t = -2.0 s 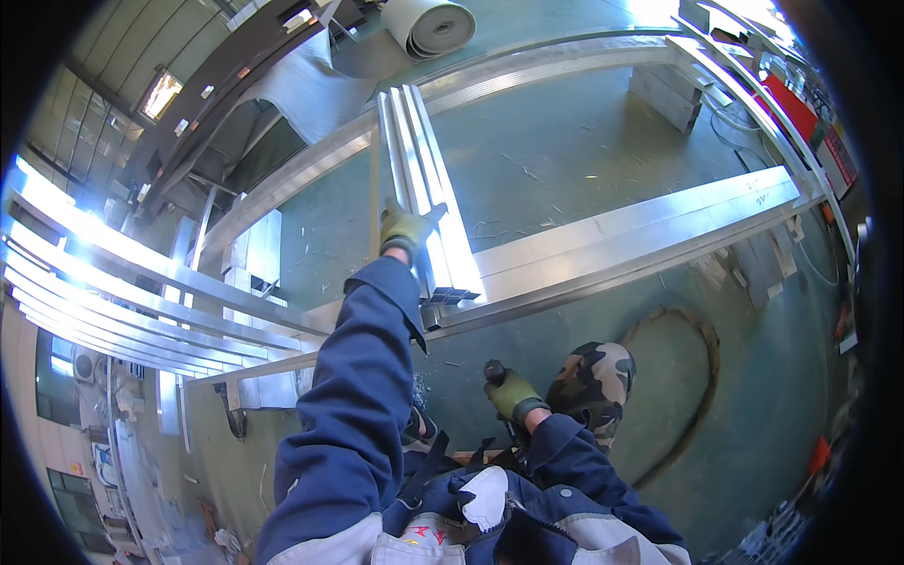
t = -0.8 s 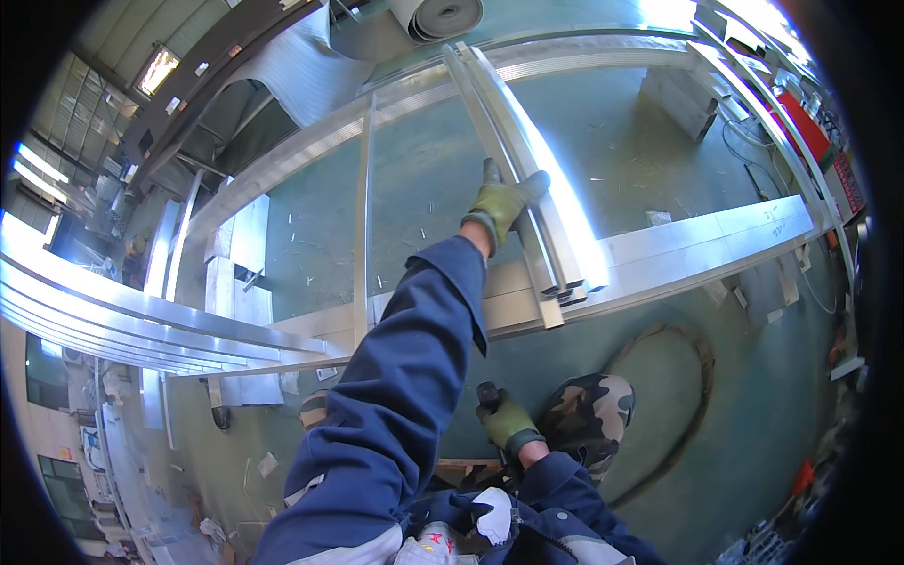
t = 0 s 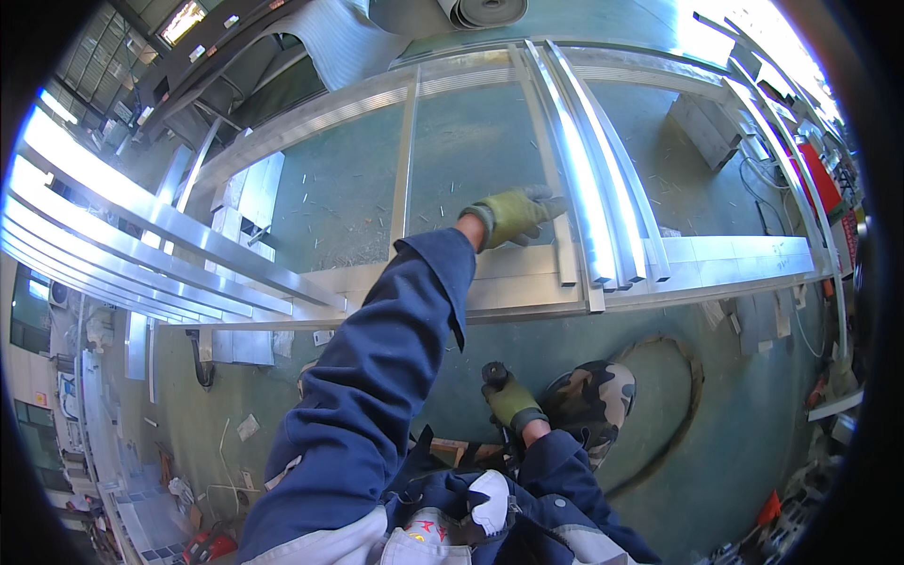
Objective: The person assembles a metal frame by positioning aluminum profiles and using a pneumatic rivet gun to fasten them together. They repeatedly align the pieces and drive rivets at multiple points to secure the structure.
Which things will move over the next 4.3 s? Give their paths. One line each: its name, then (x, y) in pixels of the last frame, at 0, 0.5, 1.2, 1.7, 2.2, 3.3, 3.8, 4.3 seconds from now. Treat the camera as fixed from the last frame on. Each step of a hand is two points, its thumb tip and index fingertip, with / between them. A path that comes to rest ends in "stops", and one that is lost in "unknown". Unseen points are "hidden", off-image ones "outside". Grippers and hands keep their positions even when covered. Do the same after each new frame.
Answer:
square aluminum tube: (404, 169) (404, 169) (409, 192) (362, 207) (309, 216) (382, 216) (371, 228) (369, 230)
square aluminum tube: (547, 158) (515, 194) stops
left hand: (565, 204)/(550, 200) (436, 208)/(417, 193) (427, 256)/(412, 222) (418, 299)/(406, 274) (397, 294)/(389, 285) (413, 271)/(405, 251) stops

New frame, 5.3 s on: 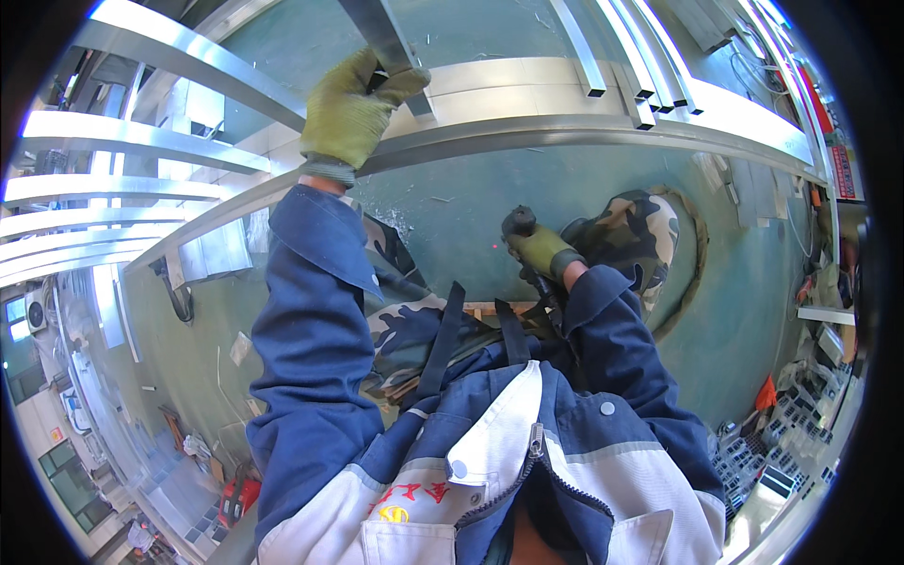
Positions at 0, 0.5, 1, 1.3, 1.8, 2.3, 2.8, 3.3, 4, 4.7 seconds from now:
gray handheld welding gun: (520, 227) (520, 227) (518, 227) (517, 227) (517, 227) (517, 227) (517, 228) (517, 227) (517, 226) (593, 212)
right hand: (508, 236)/(510, 243) (509, 236)/(511, 243) (509, 241)/(511, 241) (510, 241)/(511, 241) (509, 240)/(510, 242) (508, 240)/(510, 240) (508, 240)/(510, 239) (509, 240)/(510, 241) (507, 237)/(509, 241) (604, 227)/(582, 224)

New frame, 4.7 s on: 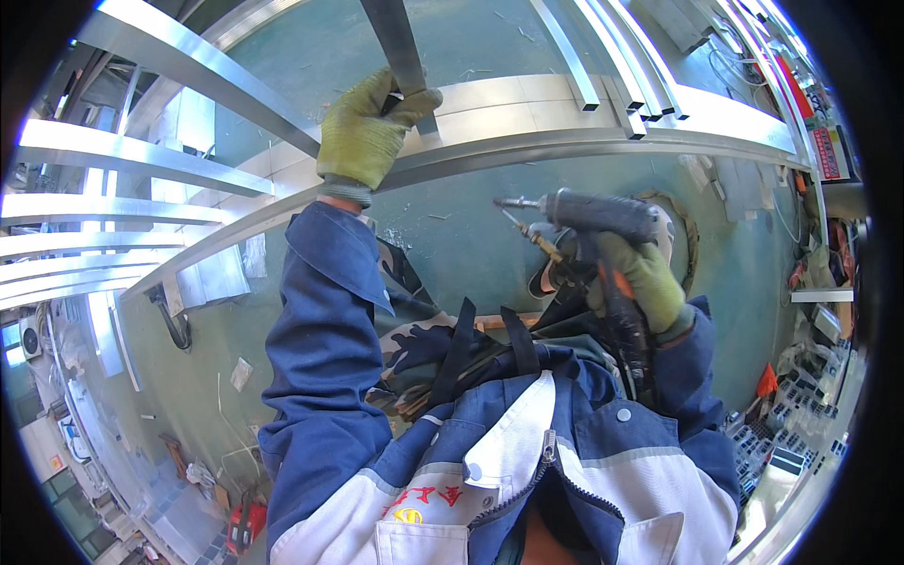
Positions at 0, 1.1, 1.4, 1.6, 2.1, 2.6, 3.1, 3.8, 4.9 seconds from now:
gray handheld welding gun: (596, 222) (565, 137) (563, 135) (565, 137) (560, 136) (556, 140) (559, 140) (560, 158) (479, 224)
square aluminum tube: (394, 40) (332, 5) (334, 2) (336, 4) (335, 4) (338, 6) (346, 7) (374, 19) outside
left hand: (437, 101)/(424, 84) (429, 106)/(421, 92) (430, 107)/(420, 89) (431, 108)/(422, 89) (429, 109)/(419, 92) (427, 109)/(418, 86) (429, 106)/(422, 79) (437, 100)/(430, 93) (475, 22)/outside
right hand: (608, 236)/(585, 233) (582, 141)/(546, 160) (575, 143)/(546, 163) (572, 147)/(546, 165) (563, 153)/(536, 154) (547, 221)/(530, 152) (546, 181)/(533, 153) (561, 184)/(541, 169) (467, 284)/(476, 207)

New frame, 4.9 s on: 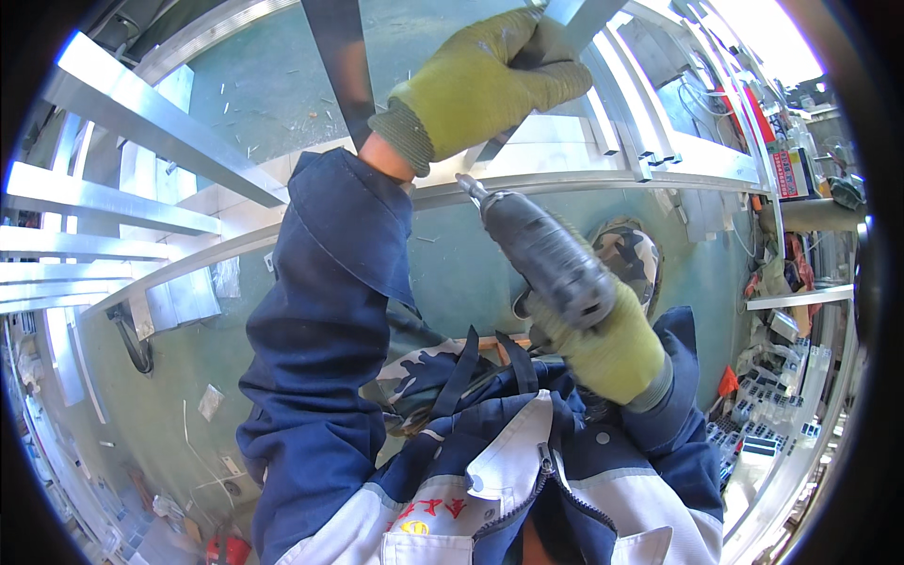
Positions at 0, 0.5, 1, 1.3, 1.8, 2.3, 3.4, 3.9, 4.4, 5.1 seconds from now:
gray handheld welding gun: (545, 257) (449, 258) (443, 252) (442, 251) (443, 252) (445, 258) (540, 283) (545, 267) (524, 272) (528, 270)
square aluminum tube: (582, 24) (588, 19) (598, 15) (600, 17) (601, 20) (594, 23) (578, 19) outside stops
square aluminum tube: (599, 116) (599, 116) (599, 116) (599, 116) (599, 116) (599, 116) (599, 116) (599, 116) (563, 55) (565, 29)
left hand: (583, 78)/(559, 45) (583, 87)/(568, 78) (584, 90)/(573, 74) (587, 87)/(576, 78) (588, 93)/(573, 77) (586, 90)/(572, 77) (562, 83)/(548, 61) (585, 157)/(572, 124) (576, 111)/(547, 109) (557, 124)/(554, 92)
right hand: (537, 313)/(537, 241) (472, 310)/(486, 222) (469, 309)/(484, 218) (467, 309)/(484, 218) (464, 305)/(485, 218) (466, 311)/(487, 225) (540, 322)/(560, 260) (536, 279)/(531, 277) (523, 283)/(520, 275) (527, 283)/(522, 277)

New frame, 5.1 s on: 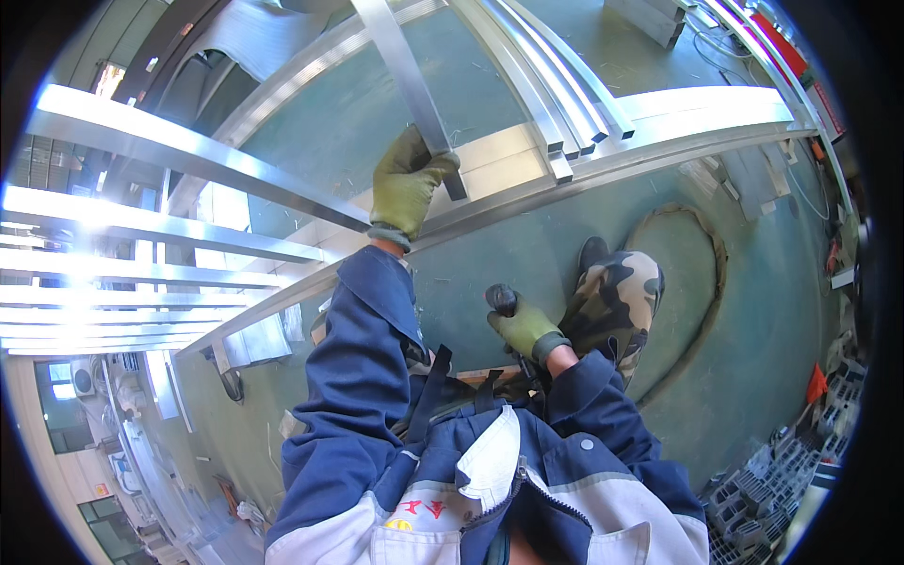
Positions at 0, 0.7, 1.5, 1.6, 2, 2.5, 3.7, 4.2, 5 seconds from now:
gray handheld welding gun: (501, 302) (503, 303) (502, 302) (502, 302) (502, 301) (504, 301) (505, 300) (592, 268) (554, 200)
square aluminum tube: (403, 71) (357, 90) (367, 95) (368, 96) (374, 100) (389, 111) (354, 97) (327, 79) (332, 91)
left hand: (449, 161)/(439, 129) (439, 179)/(420, 146) (440, 182)/(423, 148) (439, 183)/(422, 147) (441, 183)/(422, 147) (444, 183)/(426, 148) (440, 181)/(419, 146) stops
right hand: (494, 316)/(501, 309) (494, 317)/(501, 303) (495, 315)/(502, 304) (495, 315)/(503, 308) (495, 316)/(504, 310) (496, 315)/(504, 308) (498, 312)/(505, 307) (589, 291)/(572, 272) (549, 217)/(534, 216)

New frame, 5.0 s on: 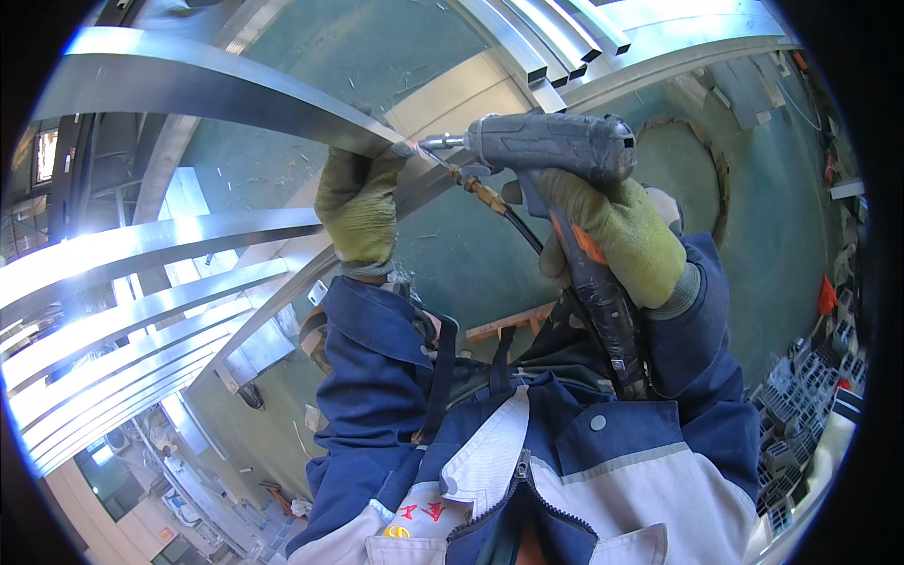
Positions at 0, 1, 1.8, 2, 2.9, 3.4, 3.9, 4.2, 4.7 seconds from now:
gray handheld welding gun: (551, 153) (548, 163) (585, 192) (570, 227) (399, 272) (396, 270) (402, 273) (403, 278) (445, 295)
square aluminum tube: (219, 88) (229, 76) (284, 59) (318, 52) outside outside outside outside outside
left hand: (397, 152)/(357, 116) (396, 153)/(355, 116) (405, 142)/(376, 109) (411, 145)/(388, 111) (384, 98)/(381, 67) (388, 93)/(391, 63) (391, 93)/(392, 62) (385, 95)/(388, 61) (379, 93)/(374, 55)
right hand: (551, 179)/(526, 174) (548, 192)/(524, 179) (575, 225)/(554, 211) (549, 268)/(534, 235) (431, 322)/(421, 226) (427, 323)/(420, 228) (426, 321)/(427, 229) (431, 327)/(431, 236) (464, 355)/(475, 254)

